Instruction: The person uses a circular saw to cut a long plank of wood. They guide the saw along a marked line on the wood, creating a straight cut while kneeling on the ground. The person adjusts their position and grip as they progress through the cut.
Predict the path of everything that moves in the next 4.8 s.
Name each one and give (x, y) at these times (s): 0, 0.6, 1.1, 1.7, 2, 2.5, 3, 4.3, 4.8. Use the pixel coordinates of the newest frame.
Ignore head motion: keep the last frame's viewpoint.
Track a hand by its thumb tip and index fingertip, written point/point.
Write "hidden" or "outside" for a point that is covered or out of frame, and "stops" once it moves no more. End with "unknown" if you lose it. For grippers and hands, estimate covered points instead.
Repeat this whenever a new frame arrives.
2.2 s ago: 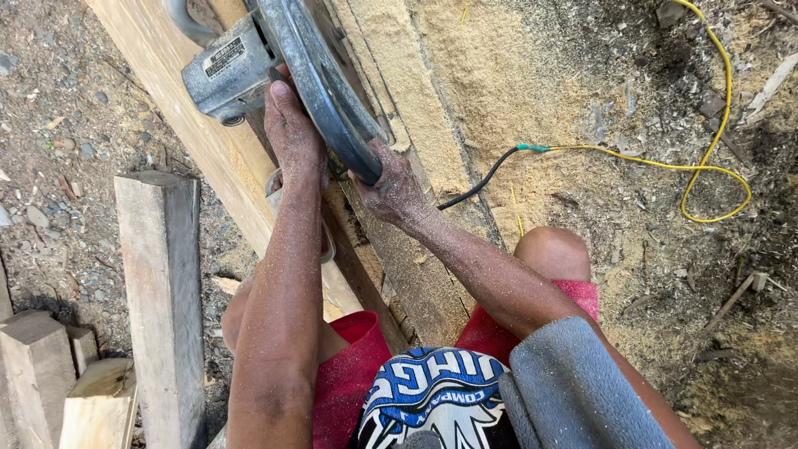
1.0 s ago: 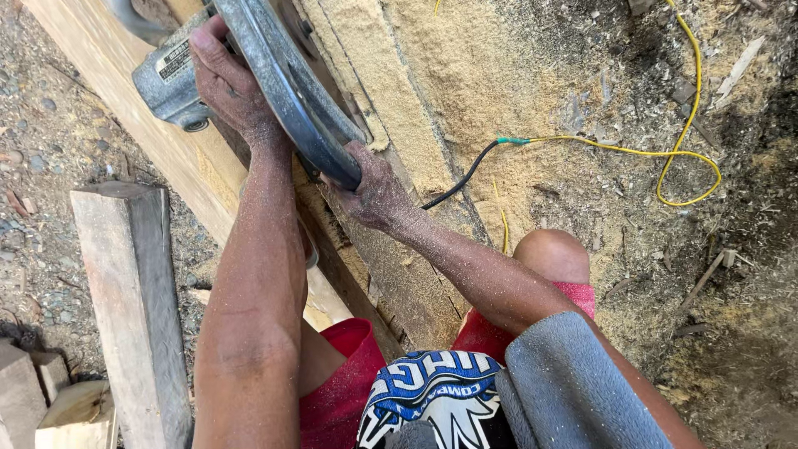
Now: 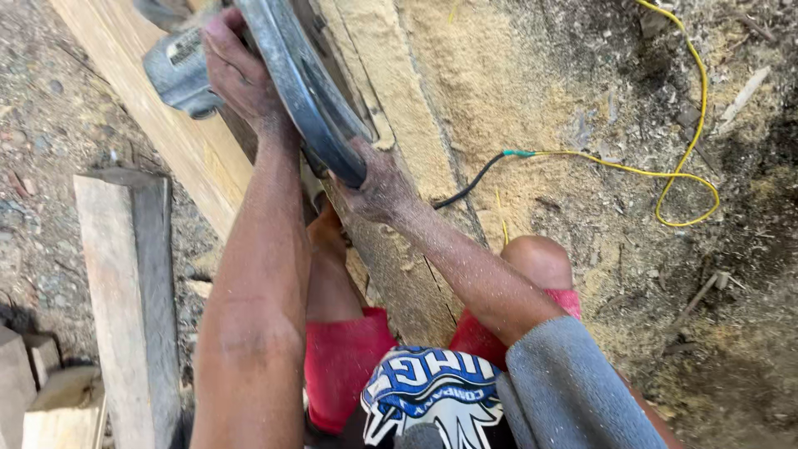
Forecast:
gray circular saw: (264, 52) outside (236, 7) (245, 26) (239, 14) (233, 4) outside outside outside
left hand: (213, 31)/(250, 24) (221, 11)/outside (224, 32)/(250, 23) (207, 43)/(251, 43) (199, 36)/(245, 30) (197, 19)/(245, 22) (190, 4)/(241, 10) (228, 22)/(242, 16) (226, 20)/(232, 10)
right hand: (336, 183)/(337, 159) (355, 187)/(371, 162) (331, 178)/(349, 170) (321, 175)/(330, 162) (322, 172)/(328, 148) (316, 163)/(320, 141) (313, 156)/(317, 139) (308, 153)/(316, 137) (307, 146)/(311, 129)

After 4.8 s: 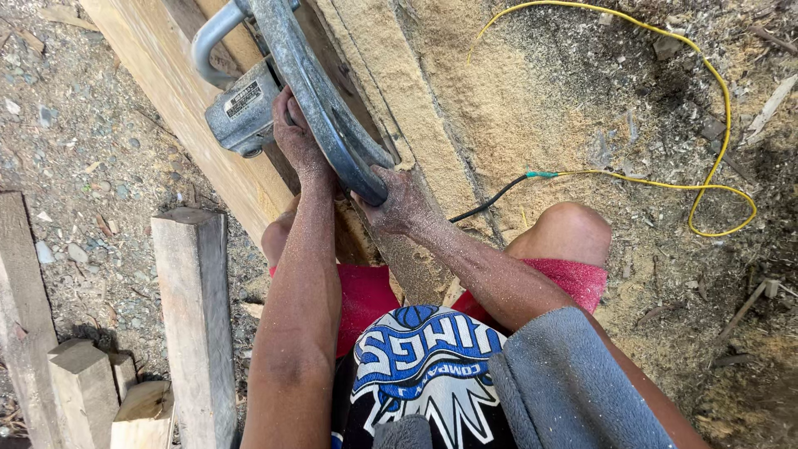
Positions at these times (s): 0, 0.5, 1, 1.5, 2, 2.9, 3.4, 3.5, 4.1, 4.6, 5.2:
gray circular saw: (289, 77) (289, 80) (294, 76) (291, 72) (285, 68) (279, 55) (281, 51) (285, 53) (284, 54) (279, 50) (273, 40)
left hand: (290, 95)/(292, 84) (290, 90)/(295, 76) (287, 85)/(292, 73) (286, 88)/(293, 76) (285, 85)/(292, 76) (251, 55)/(276, 44) (249, 46)/(282, 39) (250, 47)/(281, 37) (251, 47)/(283, 41) (245, 45)/(272, 34) (240, 27)/(266, 18)
right hand: (357, 193)/(359, 178) (353, 188)/(358, 172) (351, 188)/(359, 174) (351, 188)/(358, 176) (350, 188)/(356, 176) (345, 172)/(346, 157) (352, 183)/(361, 167) (352, 182)/(359, 167) (355, 183)/(364, 164) (354, 180)/(358, 161) (348, 171)/(354, 152)

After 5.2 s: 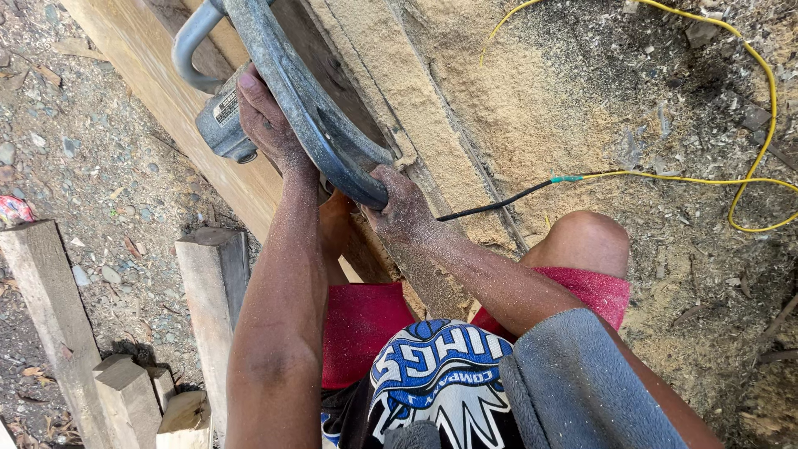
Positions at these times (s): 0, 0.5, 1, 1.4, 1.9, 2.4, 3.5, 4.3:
gray circular saw: (277, 82) (282, 81) (284, 76) (282, 66) (274, 62) (267, 55) (266, 61) (255, 58)
left hand: (243, 78)/(268, 61) (241, 77)/(272, 76) (233, 87)/(268, 89) (234, 72)/(268, 75) (235, 63)/(259, 61) (227, 55)/(256, 52) (224, 54)/(261, 62) (218, 46)/(251, 46)
right hand: (362, 203)/(367, 183) (372, 218)/(385, 175) (361, 247)/(374, 177) (353, 199)/(360, 165) (351, 194)/(355, 167) (344, 186)/(350, 157) (354, 187)/(360, 151) (348, 179)/(356, 145)

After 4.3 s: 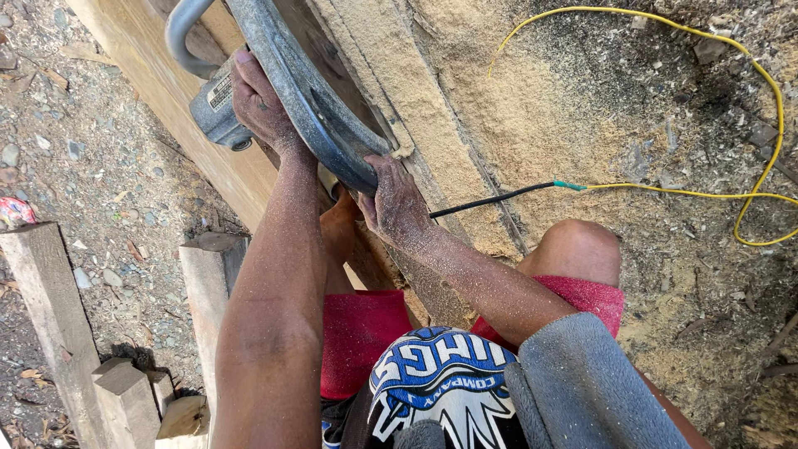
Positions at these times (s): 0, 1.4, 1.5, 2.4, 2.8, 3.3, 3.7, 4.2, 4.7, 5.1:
gray circular saw: (272, 70) (271, 55) (270, 54) (248, 31) (249, 31) (256, 36) (255, 32) (248, 29) (248, 29) (245, 22)
left hand: (235, 58)/(267, 57) (238, 42)/(268, 54) (239, 43)/(268, 56) (231, 33)/(263, 44) (224, 27)/(257, 37) (225, 27)/(259, 36) (220, 25)/(257, 33) (217, 19)/(251, 24) (213, 15)/(251, 25) (206, 8)/(249, 15)
right hand: (360, 190)/(369, 157) (364, 174)/(367, 155) (362, 178)/(370, 155) (365, 164)/(352, 152) (365, 166)/(347, 148) (361, 167)/(352, 149) (361, 161)/(350, 144) (358, 147)/(344, 142) (352, 143)/(345, 141) (353, 136)/(340, 135)

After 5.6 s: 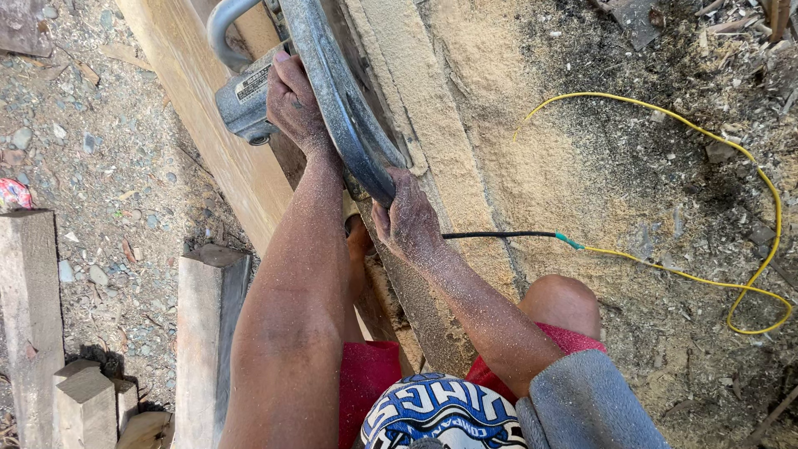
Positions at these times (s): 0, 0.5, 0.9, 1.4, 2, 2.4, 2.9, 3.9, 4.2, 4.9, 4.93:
gray circular saw: (304, 75) (303, 73) (303, 72) (296, 70) (290, 40) (294, 37) (300, 43) (293, 22) (296, 31) (295, 23) (295, 22)
left hand: (276, 58)/(308, 64) (275, 56)/(307, 62) (274, 51)/(303, 59) (271, 45)/(303, 55) (280, 41)/(296, 35) (286, 48)/(297, 39) (277, 46)/(294, 46) (259, 34)/(288, 48) (258, 29)/(286, 46) (257, 20)/(290, 39) (258, 21)/(290, 40)
right hand: (375, 202)/(385, 173) (389, 182)/(375, 181) (392, 178)/(377, 182) (387, 169)/(371, 173) (380, 174)/(392, 173) (376, 194)/(388, 191) (368, 190)/(387, 156) (358, 180)/(366, 147) (358, 180)/(368, 149) (355, 172)/(364, 140) (355, 172)/(364, 141)

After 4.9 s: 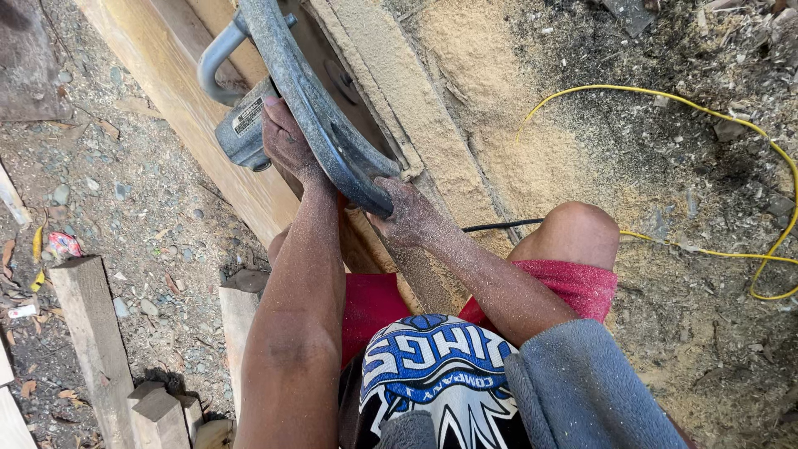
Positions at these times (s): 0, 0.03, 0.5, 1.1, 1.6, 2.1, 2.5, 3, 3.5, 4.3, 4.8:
gray circular saw: (297, 92) (297, 91) (296, 90) (282, 86) (282, 87) (284, 84) (282, 86) (278, 84) (275, 82) (275, 79) (271, 74)
left hand: (264, 100)/(294, 105) (265, 100)/(294, 106) (268, 99)/(292, 104) (262, 97)/(282, 97) (339, 116)/(286, 101) (335, 113)/(289, 102) (333, 110)/(282, 100) (330, 105)/(280, 94) (326, 102)/(277, 89) (330, 101)/(274, 83) (325, 98)/(273, 79)
right hand: (368, 214)/(373, 182) (368, 214)/(373, 183) (368, 213)/(376, 177) (371, 207)/(381, 169) (367, 203)/(361, 178) (364, 200)/(361, 179) (364, 199)/(358, 176) (362, 196)/(359, 176) (360, 192)/(358, 174) (360, 190)/(357, 174) (356, 185)/(353, 165)

